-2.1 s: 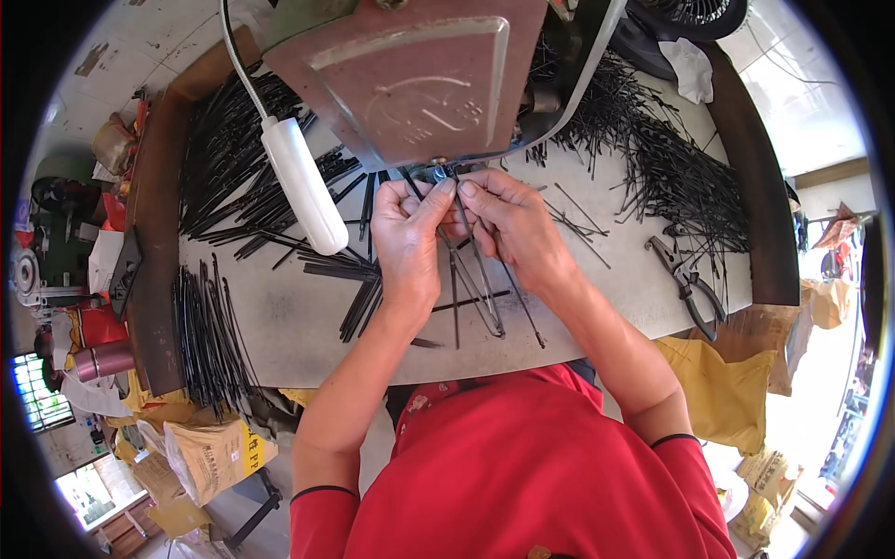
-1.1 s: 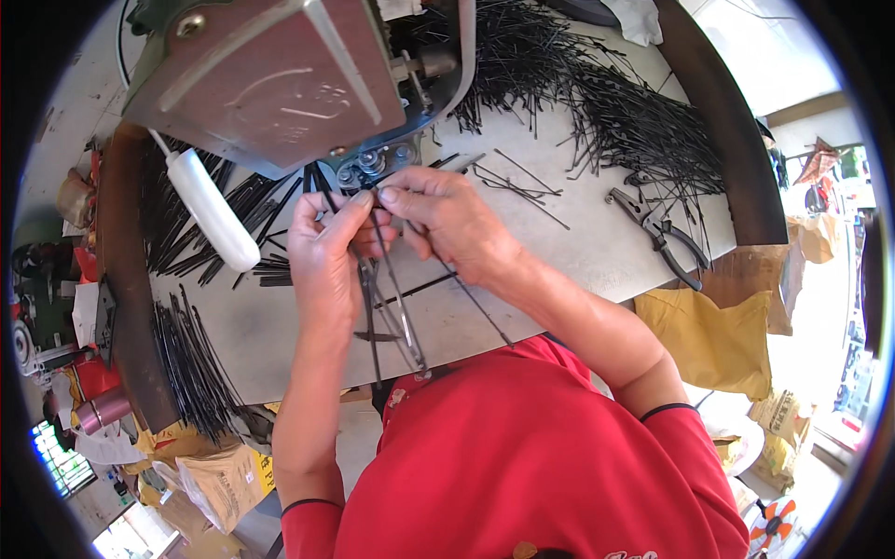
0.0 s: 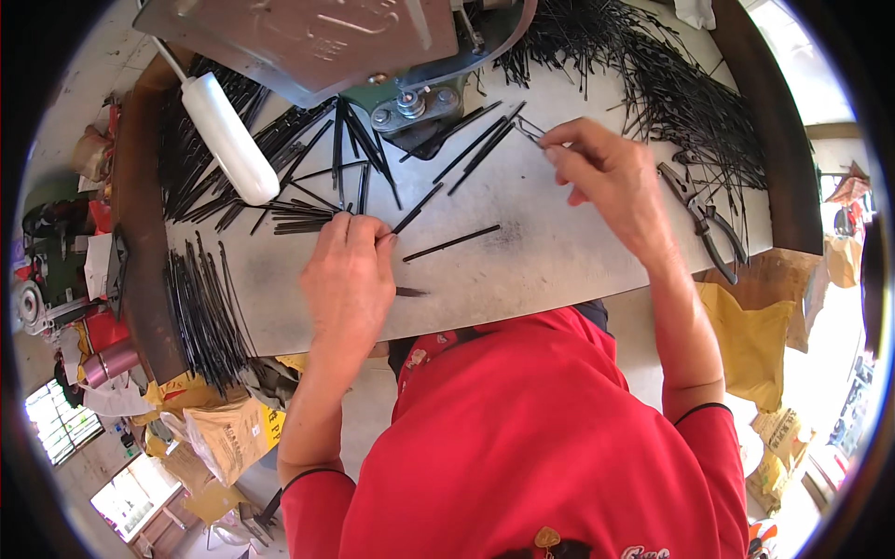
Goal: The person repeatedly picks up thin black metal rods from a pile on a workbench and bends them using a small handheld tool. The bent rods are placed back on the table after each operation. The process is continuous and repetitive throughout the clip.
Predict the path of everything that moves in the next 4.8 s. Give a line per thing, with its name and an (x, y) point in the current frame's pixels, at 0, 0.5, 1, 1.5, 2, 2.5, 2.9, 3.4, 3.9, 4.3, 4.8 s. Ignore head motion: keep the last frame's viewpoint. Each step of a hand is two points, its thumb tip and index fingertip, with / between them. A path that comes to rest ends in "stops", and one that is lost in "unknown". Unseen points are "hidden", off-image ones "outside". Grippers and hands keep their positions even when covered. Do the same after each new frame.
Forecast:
short black metal strut: (417, 208) (433, 202) (447, 153) (419, 117) (418, 113) (418, 116) stops
thin hooked wire: (548, 145) (455, 162) (497, 147) hidden hidden hidden hidden hidden hidden hidden hidden
left hand: (387, 241)/(376, 235) (411, 233)/(411, 202) (423, 197)/(417, 169) (387, 120)/(390, 107) (397, 117)/(397, 101) (396, 123)/(398, 105) (400, 125)/(402, 106) (395, 127)/(399, 110) (394, 125)/(395, 107) (397, 127)/(399, 109) (401, 127)/(399, 108)
right hand: (562, 152)/(554, 144) (493, 174)/(483, 165) (519, 145)/(525, 141) (446, 129)/(450, 116) (448, 131)/(450, 116) (457, 135)/(444, 110) (455, 144)/(443, 114) (436, 133)/(442, 120) (435, 134)/(439, 120) (437, 142)/(436, 120) (443, 143)/(438, 119)

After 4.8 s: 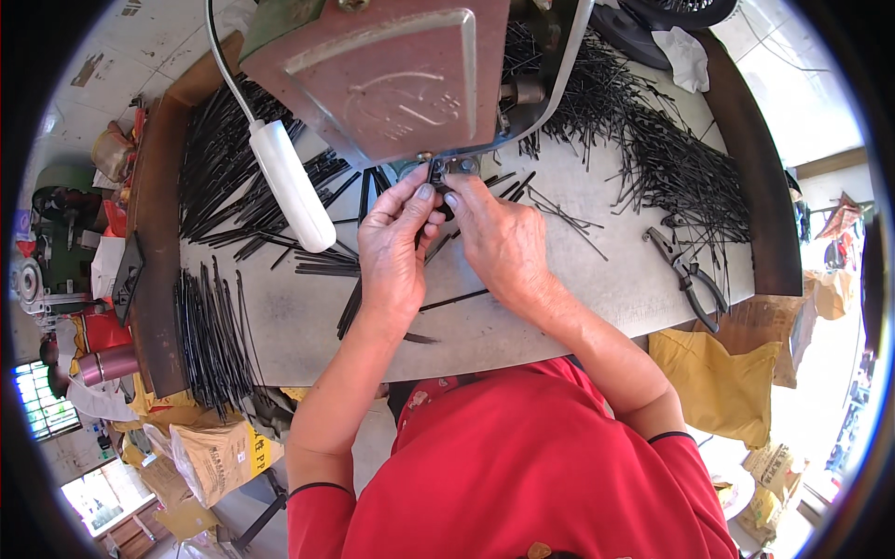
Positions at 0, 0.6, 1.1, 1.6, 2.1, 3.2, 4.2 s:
short black metal strut: (441, 187) (437, 181) (459, 230) (540, 251) (515, 256) (467, 215) (463, 208)
thin hooked wire: hidden hidden (467, 237) (533, 260) (506, 257) hidden hidden
long black channel rib: hidden hidden hidden (364, 294) (387, 258) (424, 259) (434, 258)
left hand: (428, 190)/(425, 171) (420, 185)/(421, 170) (445, 214)/(449, 206) (360, 268)/(367, 253) (403, 216)/(398, 193) (429, 186)/(428, 170) (431, 185)/(429, 168)
right hand: (462, 208)/(460, 186) (465, 195)/(464, 184) (494, 231)/(486, 210) (570, 229)/(564, 226) (520, 263)/(514, 240) (459, 186)/(457, 194) (455, 188)/(455, 193)

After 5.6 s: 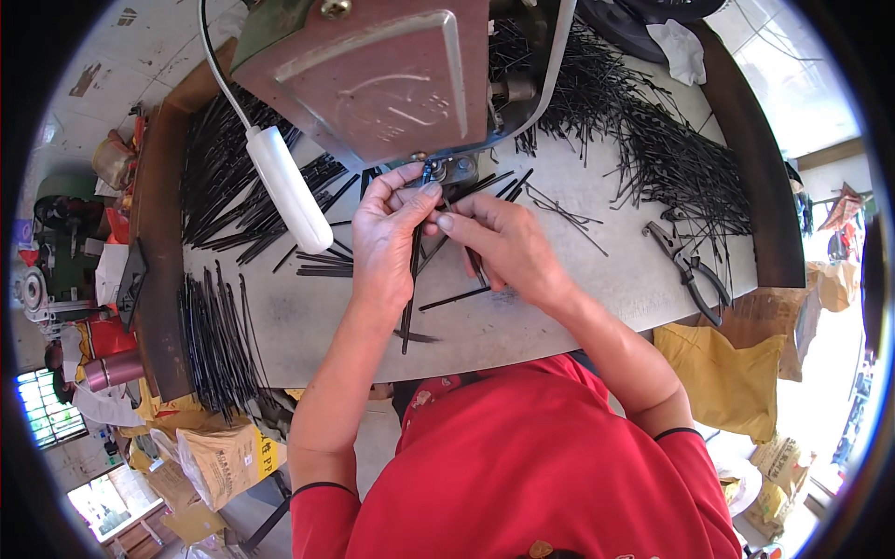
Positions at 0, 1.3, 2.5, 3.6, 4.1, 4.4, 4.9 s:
short black metal strut: (468, 253) (465, 212) stops
right hand: (451, 226)/(455, 234) (456, 185)/(448, 188) (455, 184)/(454, 194) (452, 188)/(459, 190) (453, 193)/(454, 199) (455, 184)/(452, 190) (452, 185)/(451, 193)

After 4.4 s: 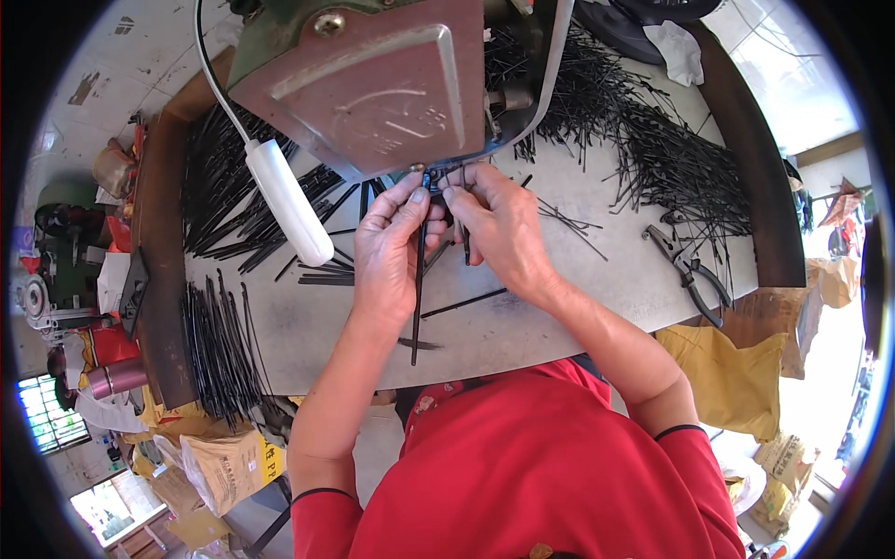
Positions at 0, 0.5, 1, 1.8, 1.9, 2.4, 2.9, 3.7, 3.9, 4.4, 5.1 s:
long black channel rib: (420, 274) (423, 270) (414, 270) (421, 275) (406, 278) (422, 267) (416, 270) (404, 274) (404, 275) (440, 273) (444, 250)
left hand: (421, 193)/(421, 180) (422, 195)/(423, 179) (418, 195)/(420, 178) (421, 193)/(424, 179) (415, 192)/(420, 179) (422, 195)/(420, 181) (422, 194)/(421, 178) (421, 191)/(417, 178) (422, 193)/(415, 180) (434, 242)/(429, 223) (444, 269)/(442, 231)
right hand: (455, 191)/(452, 198) (452, 193)/(451, 200) (449, 197)/(453, 199) (449, 192)/(451, 200) (449, 190)/(453, 199) (455, 194)/(454, 202) (455, 191)/(451, 199) (451, 194)/(455, 196) (452, 188)/(450, 198) (440, 204)/(439, 203) (457, 219)/(462, 213)

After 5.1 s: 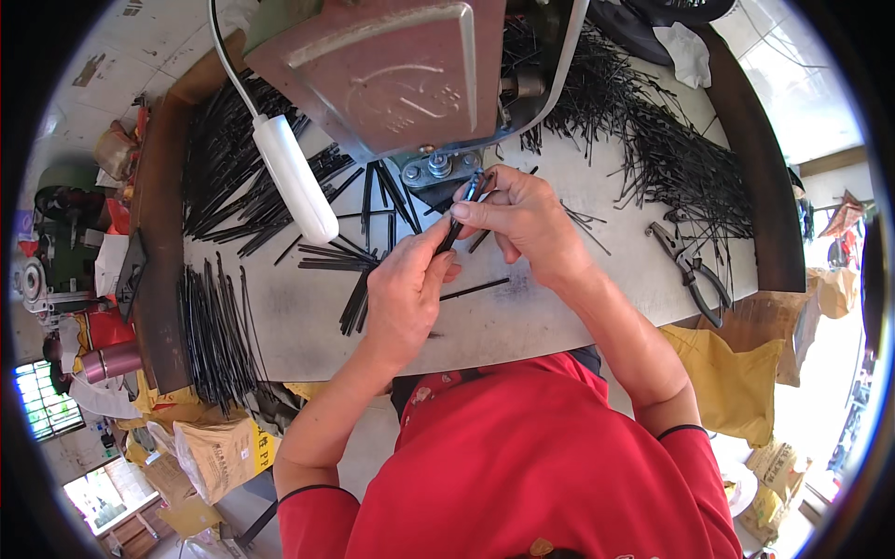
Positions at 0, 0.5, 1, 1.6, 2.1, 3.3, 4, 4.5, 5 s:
long black channel rib: (447, 238) (438, 170) (432, 160) (437, 160) (434, 157) (421, 263) (425, 257) stops
long thin black rod: hidden hidden hidden hidden hidden hidden (496, 275) (498, 275) (515, 259)
left hand: (446, 257)/(446, 219) (380, 177)/(373, 178) (383, 176)/(380, 176) (391, 178)/(386, 179) (387, 168)/(379, 169) (413, 190)/(415, 185) (434, 168)/(434, 163) (434, 168)/(431, 163) (434, 177)/(431, 179)
right hand: (463, 207)/(467, 201) (509, 148)/(498, 156) (514, 146)/(502, 154) (516, 154)/(504, 157) (508, 136)/(499, 151) (618, 181)/(607, 164) (459, 173)/(455, 176) (455, 169)/(448, 173) (458, 174)/(457, 184)

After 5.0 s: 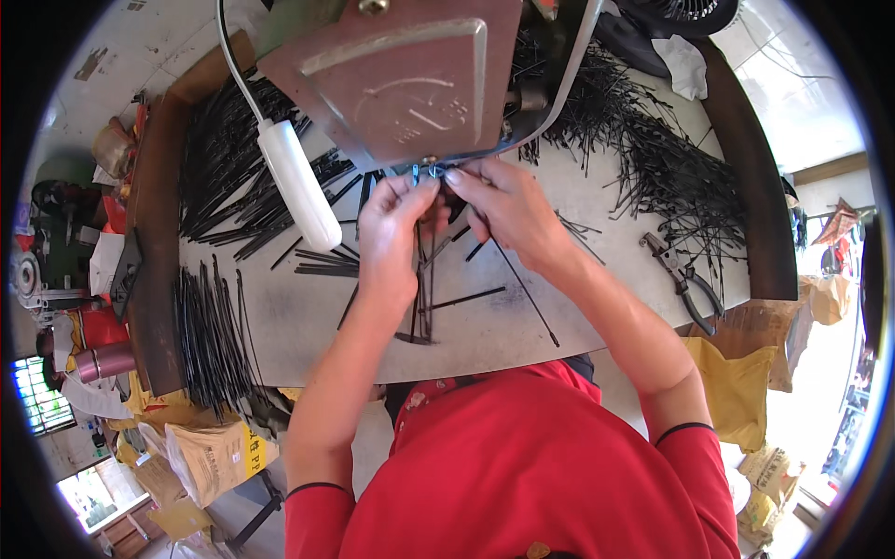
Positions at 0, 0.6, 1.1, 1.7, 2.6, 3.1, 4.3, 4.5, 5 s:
long black channel rib: (424, 263) (456, 275) (461, 265) (455, 257) (441, 276) (296, 334) hidden hidden hidden
long thin black rod: (512, 268) (507, 276) (511, 262) (494, 266) (482, 286) hidden hidden hidden hidden
short black metal rod: (463, 299) (463, 299) (463, 299) (463, 299) (463, 299) (463, 299) (423, 291) (412, 279) (403, 266)
left hand: (433, 186)/(430, 188) (444, 202)/(430, 205) (445, 189)/(426, 195) (441, 189)/(423, 194) (430, 188)/(406, 195) (292, 274)/(277, 267) (419, 276)/(420, 265) (408, 265)/(411, 249) (398, 249)/(402, 234)
right hand: (456, 183)/(455, 193) (471, 198)/(458, 203) (465, 188)/(452, 196) (463, 189)/(451, 199) (451, 194)/(440, 206) (474, 258)/(465, 257) (554, 226)/(558, 222) (552, 233)/(550, 228) (557, 237)/(558, 229)

